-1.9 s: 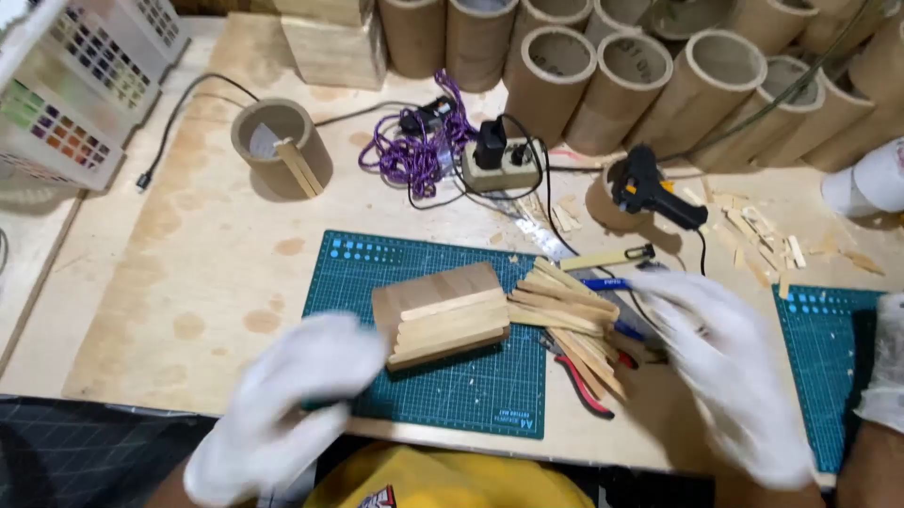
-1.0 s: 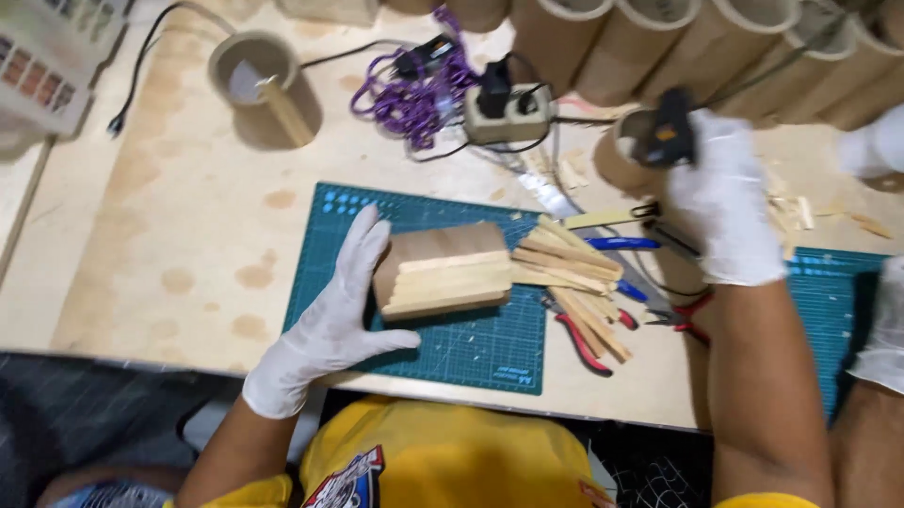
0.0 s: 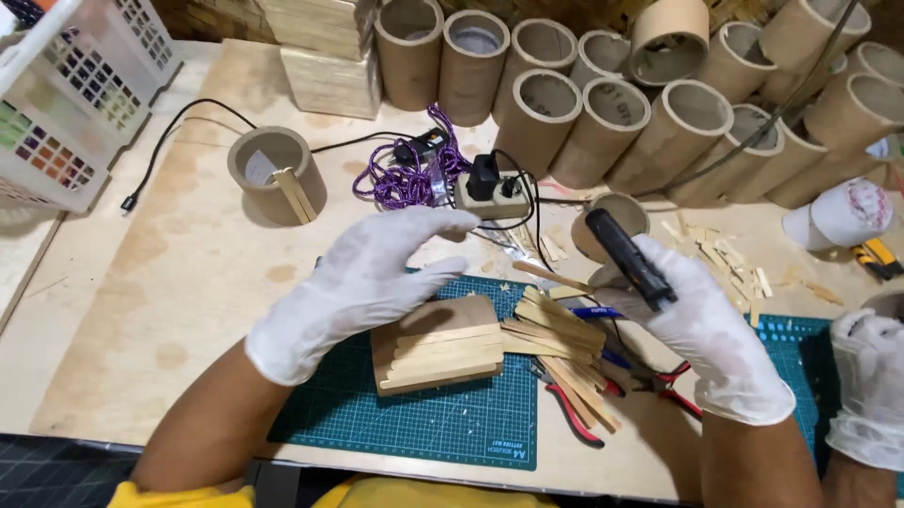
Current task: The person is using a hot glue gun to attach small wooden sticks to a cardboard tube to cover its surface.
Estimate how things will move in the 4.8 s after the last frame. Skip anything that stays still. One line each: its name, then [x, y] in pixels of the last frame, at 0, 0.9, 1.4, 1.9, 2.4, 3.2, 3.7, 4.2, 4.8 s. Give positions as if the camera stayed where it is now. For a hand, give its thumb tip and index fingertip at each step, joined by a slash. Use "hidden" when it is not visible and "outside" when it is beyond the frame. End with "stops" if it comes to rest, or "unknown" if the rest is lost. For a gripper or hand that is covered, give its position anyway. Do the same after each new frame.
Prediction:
black hot glue gun: [629, 258] [558, 299] [580, 286] [566, 270] [593, 233] [584, 239] [599, 233] [612, 271] [602, 275]
left hand: [465, 266]/[476, 222] [456, 215]/[467, 193] [467, 253]/[470, 243] [422, 213]/[429, 203] [478, 250]/[487, 237] [498, 259]/[509, 223] [490, 243]/[496, 226] [454, 209]/[458, 195] [456, 212]/[458, 197]
right hand: [596, 299]/[600, 261] [574, 325]/[565, 309] [604, 322]/[574, 285] [576, 298]/[567, 269] [582, 264]/[574, 250] [576, 262]/[572, 238] [585, 253]/[581, 231] [590, 303]/[584, 269] [573, 299]/[571, 268]

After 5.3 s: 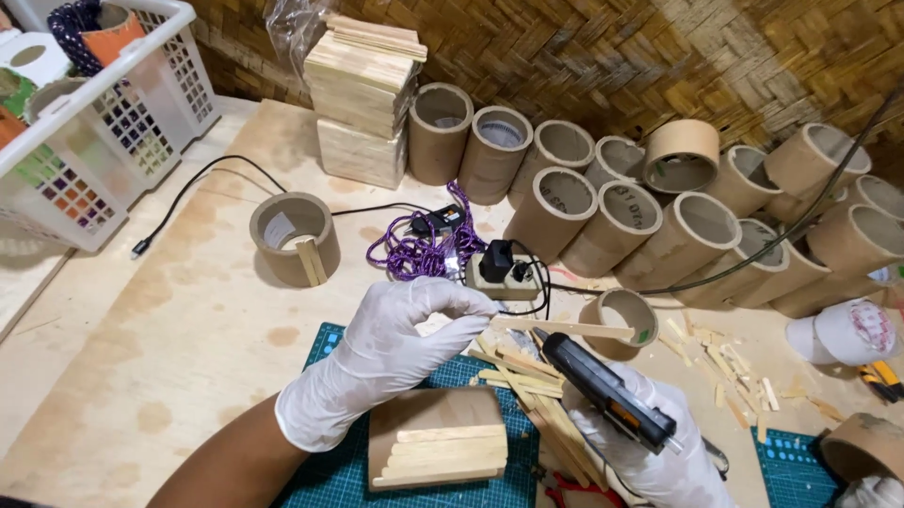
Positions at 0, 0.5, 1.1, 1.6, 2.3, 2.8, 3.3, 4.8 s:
black hot glue gun: [607, 391] [599, 391] [626, 396] [627, 397] [634, 405] [631, 405] [635, 406] [624, 312]
wooden craft stick: [562, 327] [560, 331] [560, 330] [562, 333] [560, 337] [561, 340] [563, 340] [534, 294]
left hand: [484, 320]/[489, 308] [485, 324]/[491, 311] [481, 322]/[484, 308] [481, 324]/[487, 310] [481, 326]/[486, 312] [482, 328]/[488, 316] [483, 328]/[489, 315] [454, 297]/[457, 281]
right hand: [574, 404]/[574, 386] [568, 409]/[570, 396] [590, 416]/[594, 390] [592, 422]/[595, 394] [596, 427]/[602, 393] [594, 426]/[603, 406] [596, 420]/[603, 412] [632, 336]/[653, 295]

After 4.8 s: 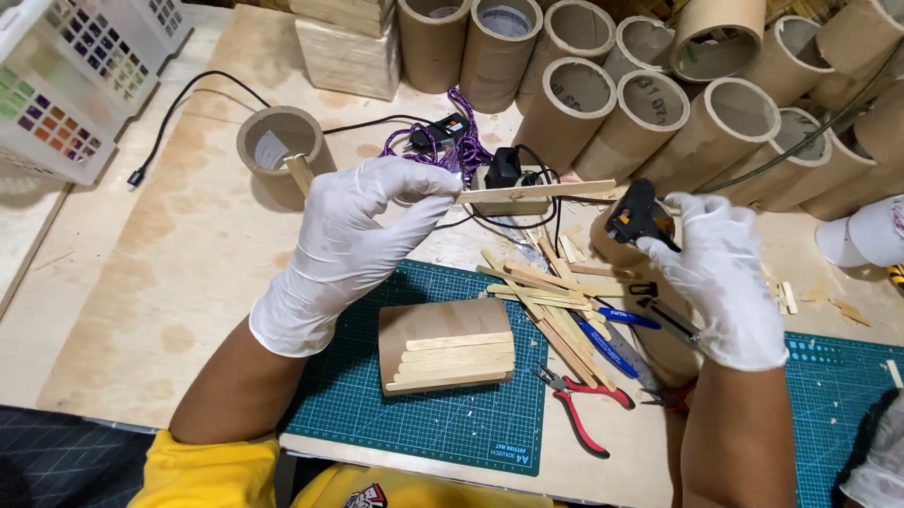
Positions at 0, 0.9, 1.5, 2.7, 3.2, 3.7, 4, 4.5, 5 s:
wooden craft stick: [537, 190] [477, 315] [476, 332] stops
left hand: [450, 199]/[453, 181] [377, 349]/[368, 282] [405, 353]/[424, 278] [404, 345]/[423, 278] stops
right hand: [647, 241]/[673, 197] [529, 318]/[522, 300] [520, 361]/[530, 337] [536, 352]/[520, 337] [541, 355]/[519, 342] [542, 359]/[519, 342] [549, 357]/[518, 342] [553, 361]/[514, 342] [543, 356]/[515, 323]

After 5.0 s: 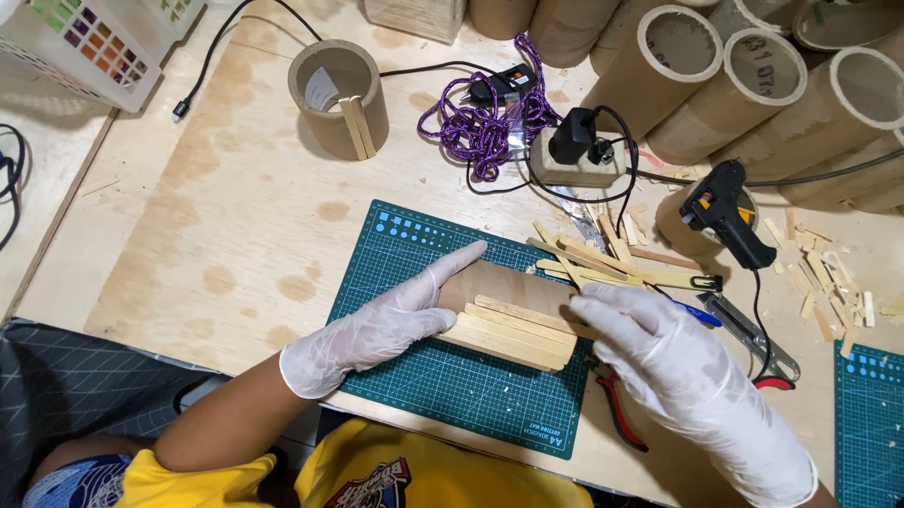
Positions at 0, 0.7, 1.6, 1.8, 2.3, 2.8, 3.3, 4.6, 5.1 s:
cardboard tube with a row of glued sticks: [507, 315] [506, 305] [509, 317] [506, 314] [508, 314] [514, 295] [516, 308] [482, 312] [486, 315]
blue-handled cutters: [698, 316] [698, 316] [698, 316] [698, 316] [698, 316] [698, 316] [677, 325] [661, 406] [637, 392]
left hand: [459, 316]/[478, 247] [462, 317]/[481, 244] [480, 342]/[477, 243] [458, 351]/[438, 234] [449, 334]/[463, 303] [459, 261]/[498, 263] [492, 296]/[499, 319] [464, 339]/[468, 297] [471, 344]/[474, 307]
right hand: [601, 344]/[576, 305] [511, 386]/[507, 323] [609, 422]/[620, 379] [606, 429]/[624, 385] [622, 429]/[640, 382] [653, 353]/[657, 324] [662, 363]/[662, 321] [600, 401]/[584, 346] [589, 402]/[582, 336]

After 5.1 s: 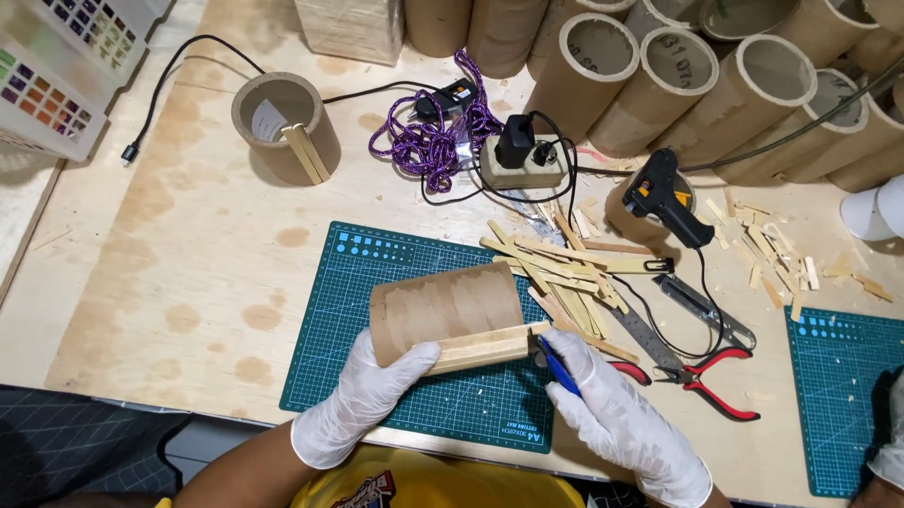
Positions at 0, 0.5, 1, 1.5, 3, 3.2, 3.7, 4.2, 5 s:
blue-handled cutters: [555, 364] [552, 360] [549, 360] [550, 365] [539, 348] [540, 347] [533, 339] [540, 349] [550, 369]
right hand: [555, 391]/[542, 328] [558, 392]/[543, 332] [556, 387]/[539, 330] [552, 385]/[536, 344] [546, 363]/[535, 335] [536, 357]/[534, 338] [542, 351]/[522, 354] [547, 361]/[528, 342] [550, 380]/[531, 345]

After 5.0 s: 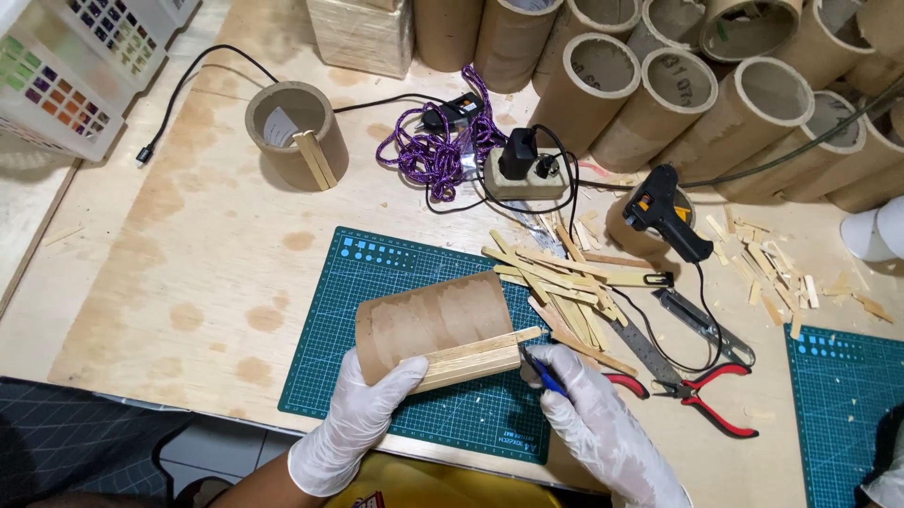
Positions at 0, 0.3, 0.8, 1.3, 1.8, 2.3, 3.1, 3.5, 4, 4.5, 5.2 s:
cardboard tube with a row of glued sticks: [436, 332] [437, 334] [437, 329] [442, 335] [445, 333] [449, 333] [439, 328] [465, 321] [477, 296] stops
blue-handled cutters: [544, 375] [544, 378] [544, 371] [548, 375] [550, 372] [547, 372] [608, 306] [608, 313] [620, 304] stops
left hand: [422, 360]/[422, 323] [424, 365]/[424, 325] [425, 364]/[415, 324] [431, 368]/[426, 324] [436, 368]/[436, 331] [442, 370]/[438, 331] [428, 363]/[425, 345] [446, 332]/[455, 316] [485, 303]/[473, 292] [461, 306]/[472, 291] [465, 326]/[473, 294]
right hand: [544, 389]/[527, 355] [541, 394]/[529, 354] [539, 376]/[527, 347] [542, 382]/[539, 321] [545, 381]/[538, 322] [542, 386]/[543, 350] [589, 312]/[612, 296] [607, 296]/[620, 281] [665, 256]/[686, 202] [536, 324]/[530, 301] [535, 319]/[535, 299]

